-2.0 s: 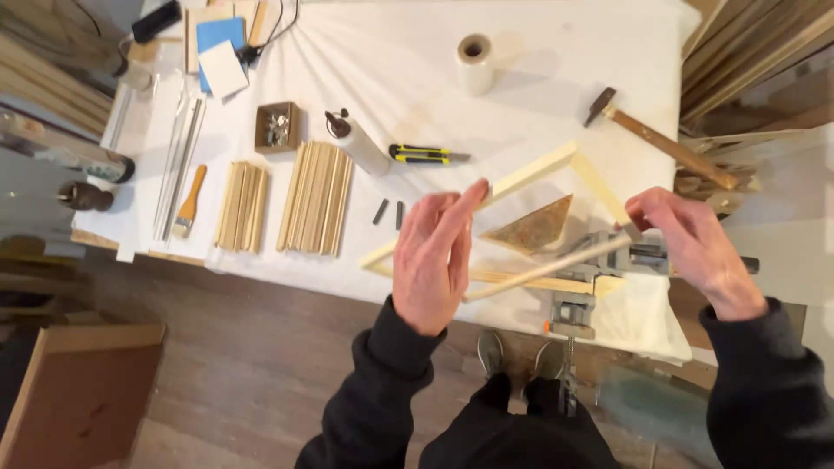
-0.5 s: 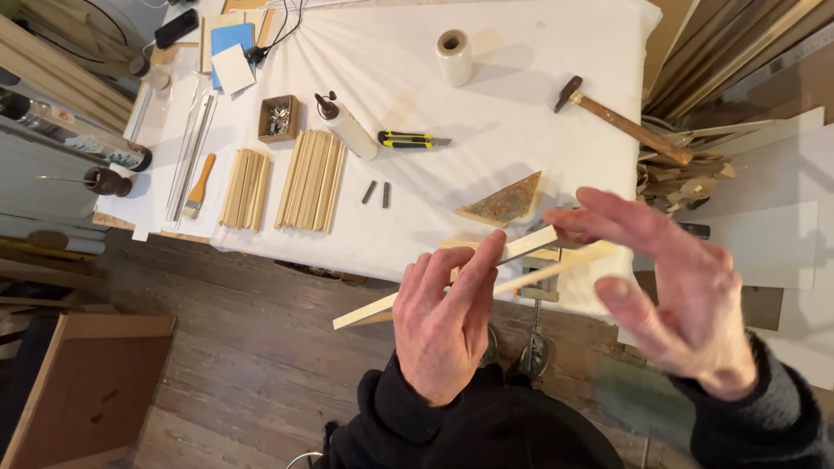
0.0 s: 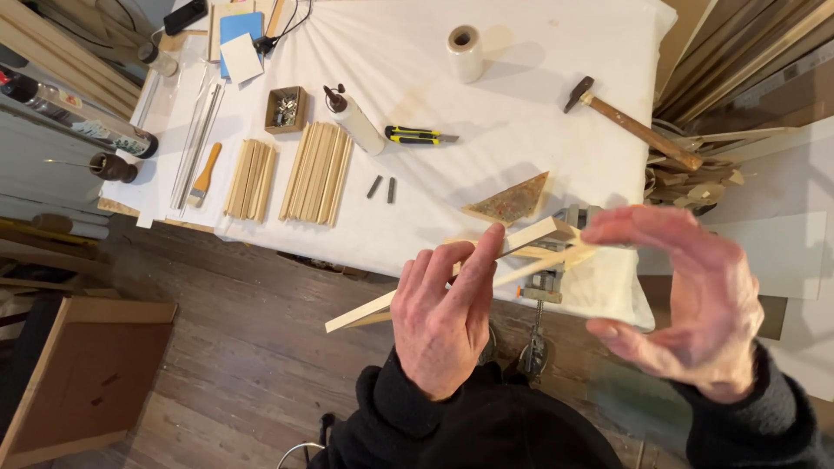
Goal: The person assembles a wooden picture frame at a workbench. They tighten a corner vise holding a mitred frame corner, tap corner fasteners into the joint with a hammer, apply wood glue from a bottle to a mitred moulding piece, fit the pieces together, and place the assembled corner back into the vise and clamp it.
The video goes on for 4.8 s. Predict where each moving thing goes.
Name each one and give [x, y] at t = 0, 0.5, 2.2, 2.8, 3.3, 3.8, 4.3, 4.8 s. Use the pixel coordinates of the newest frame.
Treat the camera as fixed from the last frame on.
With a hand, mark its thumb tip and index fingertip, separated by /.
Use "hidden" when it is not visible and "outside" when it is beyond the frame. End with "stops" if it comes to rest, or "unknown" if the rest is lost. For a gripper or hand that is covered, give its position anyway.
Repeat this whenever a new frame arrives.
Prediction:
rectangular wooden frame: [476, 274] [479, 274] outside [393, 60] [401, 57] stops
yellow and black utility knife: [418, 135] [418, 135] [418, 135] [418, 135] [424, 146] [623, 232] [662, 320] [611, 308]
left hand: [485, 266]/[495, 218] [491, 263]/[495, 217] outside [339, 49]/[338, 42] [274, 78]/[267, 67] [485, 242]/[488, 224] [553, 286]/[567, 262] [549, 286]/[564, 266]
right hand: [580, 317]/[621, 216] [583, 307]/[604, 231] [578, 294]/[569, 291] [426, 225]/[432, 220] [436, 154]/[437, 138] [566, 240]/[574, 235] [614, 309]/[638, 302] [594, 294]/[611, 283]

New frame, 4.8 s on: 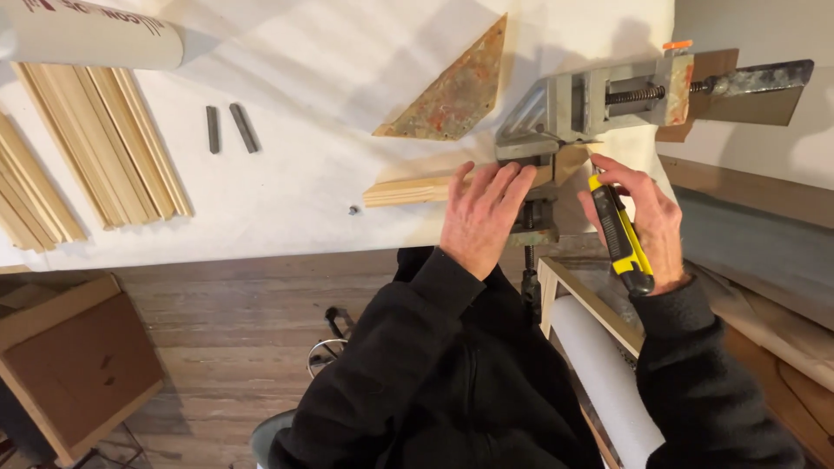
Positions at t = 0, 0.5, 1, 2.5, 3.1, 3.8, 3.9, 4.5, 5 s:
yellow and black utility knife: [618, 229] [602, 246] [603, 254] [621, 236] [619, 231] [721, 251] [748, 266] [679, 406] [516, 335]
left hand: [514, 199]/[528, 165] [515, 199]/[529, 166] [513, 203]/[529, 169] [515, 203]/[534, 168] [520, 200]/[534, 169] [523, 211]/[537, 176] [541, 241]/[546, 192] [448, 377]/[455, 365] [257, 390]/[277, 402]
right hand: [583, 196]/[608, 177] [579, 209]/[589, 188] [578, 214]/[585, 189] [590, 204]/[594, 180] [595, 203]/[601, 177] [616, 236]/[637, 214] [652, 249]/[665, 226] [577, 372]/[575, 326] [494, 305]/[486, 256]

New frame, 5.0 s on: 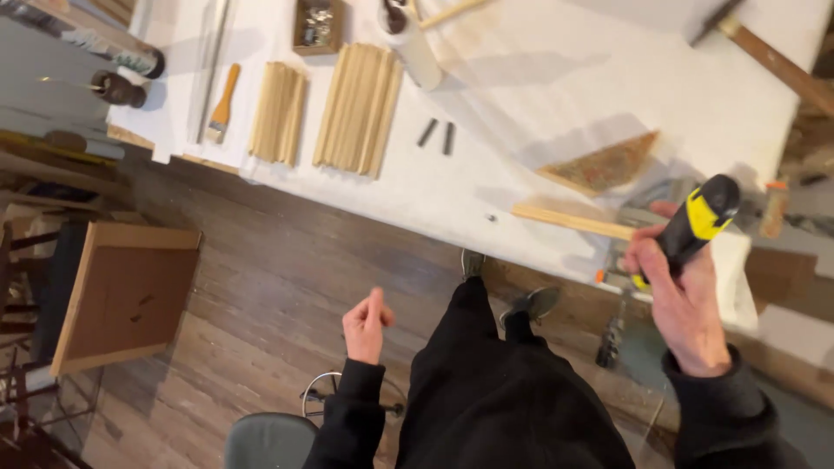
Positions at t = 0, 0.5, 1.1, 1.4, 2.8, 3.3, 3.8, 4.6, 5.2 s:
yellow and black utility knife: [685, 232] [548, 86] [500, 47] stops
pair of long wooden moulding strips: hidden hidden hidden hidden hidden hidden hidden [371, 132] [406, 158]
left hand: [378, 289]/[385, 307] [357, 258]/[359, 270] [336, 130]/[343, 130] [363, 136]/[363, 137] [312, 9]/outside [217, 27]/[199, 6] [347, 115]/[343, 111] [353, 142]/[357, 134] [403, 167]/[409, 151]
right hand: [649, 244]/[649, 220] [544, 110]/[554, 78] [501, 61]/[505, 45] [461, 148]/[464, 157] [440, 191]/[442, 201] [425, 198]/[429, 203] [381, 194]/[385, 198] [405, 145]/[422, 123] [446, 156]/[452, 151]

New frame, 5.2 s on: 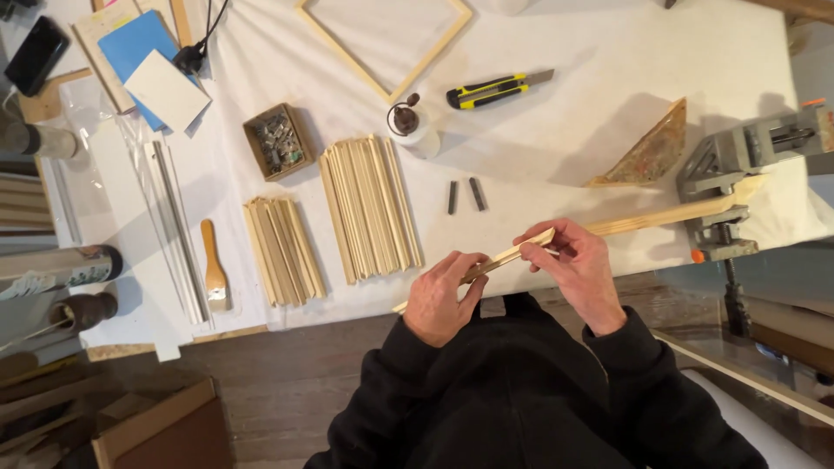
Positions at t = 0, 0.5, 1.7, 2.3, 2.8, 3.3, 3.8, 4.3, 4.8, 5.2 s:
pair of long wooden moulding strips: [480, 270] [477, 269] [474, 262] [528, 223] [531, 253] [489, 285] [482, 288] [472, 292] [474, 295] [479, 291]
left hand: [484, 281]/[481, 262] [483, 275]/[480, 259] [479, 270]/[482, 245] [511, 260]/[555, 233] [419, 271]/[422, 254] [519, 288]/[523, 266] [513, 286]/[512, 266] [501, 289]/[500, 267] [504, 292]/[505, 256] [508, 290]/[513, 254]
right hand: [526, 247]/[525, 237] [524, 245]/[525, 231] [528, 242]/[525, 232] [551, 307]/[549, 291] [586, 297]/[575, 274] [542, 282]/[533, 260] [530, 272]/[530, 257] [517, 277]/[516, 262] [521, 281]/[523, 265] [529, 284]/[531, 268]

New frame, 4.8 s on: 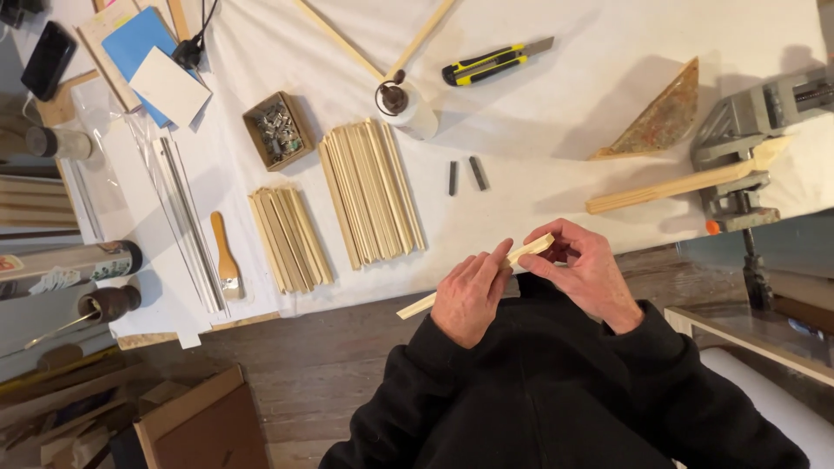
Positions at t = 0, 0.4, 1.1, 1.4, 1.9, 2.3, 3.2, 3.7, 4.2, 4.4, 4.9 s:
pair of long wooden moulding strips: [478, 276] [483, 272] [734, 110] [799, 57] [684, 111] [578, 227] [510, 257] [478, 268] [481, 276] [486, 279] [510, 252]
pair of short wooden moulding strips: hidden hidden hidden hidden hidden hidden hidden [366, 279] [510, 294] [515, 285] [539, 275]
left hand: [509, 272]/[508, 235] [514, 270]/[517, 232] [574, 252]/[599, 228] [548, 270]/[562, 248] [390, 284]/[381, 266] [313, 284]/[306, 276] [283, 237]/[277, 237] [366, 293]/[363, 274] [503, 300]/[500, 288] [511, 294]/[514, 279] [522, 293]/[520, 275]
right hand: [526, 260]/[529, 243] [535, 262]/[537, 246] [729, 214]/[735, 195] [801, 131]/[805, 116] [734, 196]/[714, 181] [659, 285]/[644, 265] [579, 301]/[572, 287] [549, 284]/[537, 267] [534, 267]/[533, 254] [546, 262]/[542, 237] [555, 270]/[561, 249]

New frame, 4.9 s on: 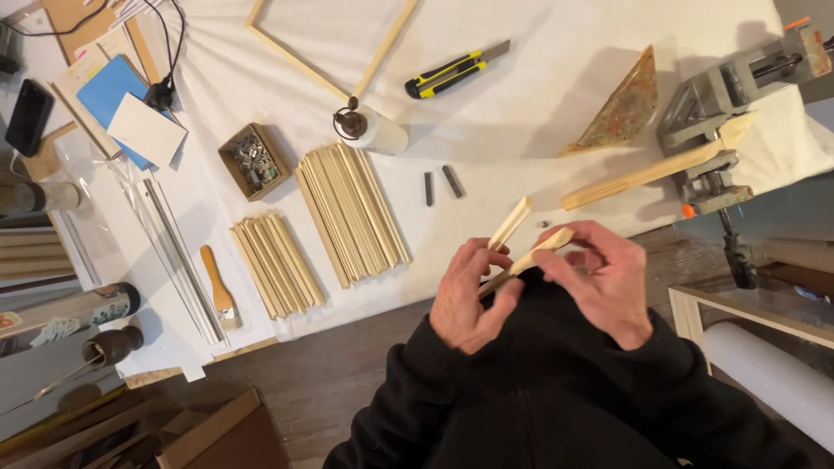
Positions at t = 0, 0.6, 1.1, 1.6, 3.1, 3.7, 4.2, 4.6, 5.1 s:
pair of long wooden moulding strips: [495, 241] [511, 258] [502, 269] [529, 249] [506, 283] stops
pair of short wooden moulding strips: [526, 261] [537, 257] [547, 255] [578, 247] [555, 262] [556, 262] [554, 263] stops
left hand: [511, 280]/[507, 263] [502, 273]/[517, 237] [511, 269]/[529, 234] [544, 247]/[562, 219] [536, 285]/[531, 255] [533, 286]/[531, 254] [533, 286]/[529, 255] [543, 280]/[527, 254] [539, 279]/[523, 256]
right hand: [542, 254]/[546, 233] [549, 250]/[548, 234] [557, 247]/[558, 235] [599, 237]/[600, 227] [567, 258]/[578, 227] [565, 258]/[577, 228] [564, 259]/[572, 229] [561, 260]/[569, 232] [557, 259]/[566, 235]

